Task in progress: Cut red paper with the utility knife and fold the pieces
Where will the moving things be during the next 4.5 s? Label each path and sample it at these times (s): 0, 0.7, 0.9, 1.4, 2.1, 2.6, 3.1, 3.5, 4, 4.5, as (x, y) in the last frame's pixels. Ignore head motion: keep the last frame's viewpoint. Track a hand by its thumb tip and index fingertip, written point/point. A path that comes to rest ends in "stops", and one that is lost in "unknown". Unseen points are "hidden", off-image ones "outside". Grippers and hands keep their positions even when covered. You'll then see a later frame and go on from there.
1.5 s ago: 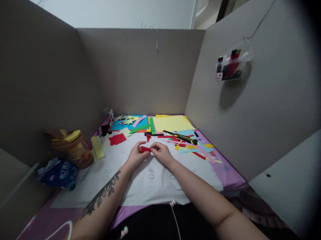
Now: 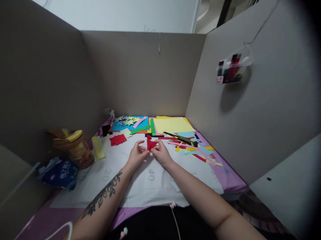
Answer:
left hand: (151, 151)/(145, 142) (147, 148)/(146, 143) (147, 149)/(147, 144) (149, 150)/(146, 147) (148, 151)/(147, 150) stops
right hand: (152, 150)/(153, 143) (152, 150)/(153, 146) (153, 150)/(152, 149) (153, 150)/(153, 146) (151, 151)/(149, 150) (152, 149)/(152, 149) (151, 150)/(156, 138) (154, 148)/(158, 139) (161, 141)/(166, 136) (151, 151)/(152, 143)

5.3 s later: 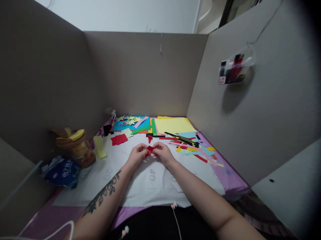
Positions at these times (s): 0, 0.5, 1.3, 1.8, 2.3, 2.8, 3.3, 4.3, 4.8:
left hand: (149, 151)/(148, 150) (148, 151)/(148, 151) (151, 153)/(148, 149) (150, 154)/(148, 151) (150, 153)/(147, 151) (148, 148)/(143, 146) (150, 148)/(148, 153) (151, 152)/(150, 155) (149, 153)/(150, 155)

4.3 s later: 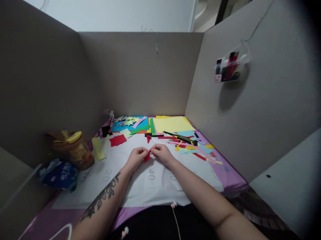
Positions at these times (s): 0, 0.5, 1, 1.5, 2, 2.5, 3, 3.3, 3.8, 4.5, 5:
folded red paper piece: (147, 155) (149, 155) (149, 153) (149, 152) (147, 150) (150, 150) (150, 152) (147, 146) (148, 150) (149, 152) (150, 152)
left hand: (149, 152)/(149, 155) (148, 153)/(148, 155) (146, 151)/(147, 154) (146, 150)/(147, 153) (146, 149)/(148, 146) (144, 151)/(147, 147) (148, 152)/(149, 152) (146, 148)/(145, 151) (147, 150)/(146, 151) (148, 149)/(150, 152) (149, 151)/(150, 153)
right hand: (152, 151)/(152, 152) (151, 150)/(152, 152) (152, 150)/(151, 151) (155, 147)/(155, 149) (154, 150)/(150, 148) (155, 149)/(151, 143) (151, 149)/(152, 150) (151, 148)/(153, 147) (152, 148)/(153, 148) (151, 150)/(151, 151) (152, 150)/(151, 151)

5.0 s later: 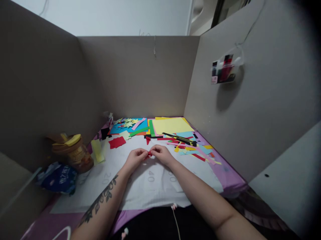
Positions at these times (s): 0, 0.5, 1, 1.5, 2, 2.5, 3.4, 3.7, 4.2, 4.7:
folded red paper piece: (149, 153) (150, 155) (150, 156) (148, 152) (148, 154) (148, 153) (149, 157) (148, 153) (149, 150) (152, 143)
left hand: (149, 152)/(149, 155) (150, 154)/(149, 156) (151, 155)/(150, 157) (147, 151)/(148, 154) (147, 153)/(148, 155) (148, 153)/(147, 151) (148, 155)/(146, 148) (147, 152)/(144, 147) (149, 153)/(145, 147) (144, 155)/(142, 149)
right hand: (151, 152)/(150, 153) (151, 153)/(150, 154) (151, 154)/(151, 156) (151, 154)/(149, 154) (151, 152)/(150, 153) (151, 153)/(151, 155) (150, 152)/(151, 154) (150, 154)/(151, 157) (152, 150)/(153, 153) (155, 142)/(154, 145)

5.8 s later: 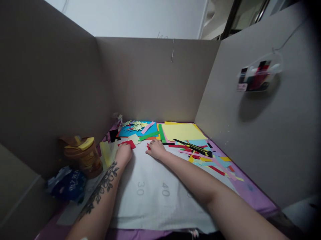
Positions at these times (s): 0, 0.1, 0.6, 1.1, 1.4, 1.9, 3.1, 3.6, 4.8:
red paper square: (128, 145) (128, 145) (127, 145) (159, 158) (158, 157) (156, 159) (158, 161) stops
left hand: (133, 149)/(133, 147) (134, 147)/(132, 144) (129, 147)/(129, 147) (161, 161)/(155, 157) (158, 162)/(153, 157) (154, 158)/(152, 155) (160, 163)/(159, 164) (161, 165)/(158, 167) (161, 164)/(160, 168)
right hand: (146, 152)/(148, 148) (146, 151)/(148, 148) (149, 158)/(147, 152) (163, 157)/(164, 153) (161, 158)/(164, 151) (164, 161)/(159, 158) (162, 157)/(163, 158) stops

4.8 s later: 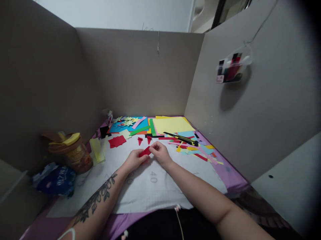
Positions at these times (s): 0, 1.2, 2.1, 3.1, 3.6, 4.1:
red paper square: (145, 152) (144, 150) (147, 147) (149, 152) (149, 152) (142, 145)
left hand: (149, 156)/(148, 160) (147, 154)/(145, 153) (146, 151)/(142, 145) (146, 153)/(143, 151) (146, 154)/(143, 147) (138, 147)/(134, 143)
right hand: (150, 148)/(152, 149) (153, 145)/(157, 140) (150, 149)/(152, 143) (148, 155)/(146, 149) (147, 155)/(147, 148) (153, 148)/(153, 144)

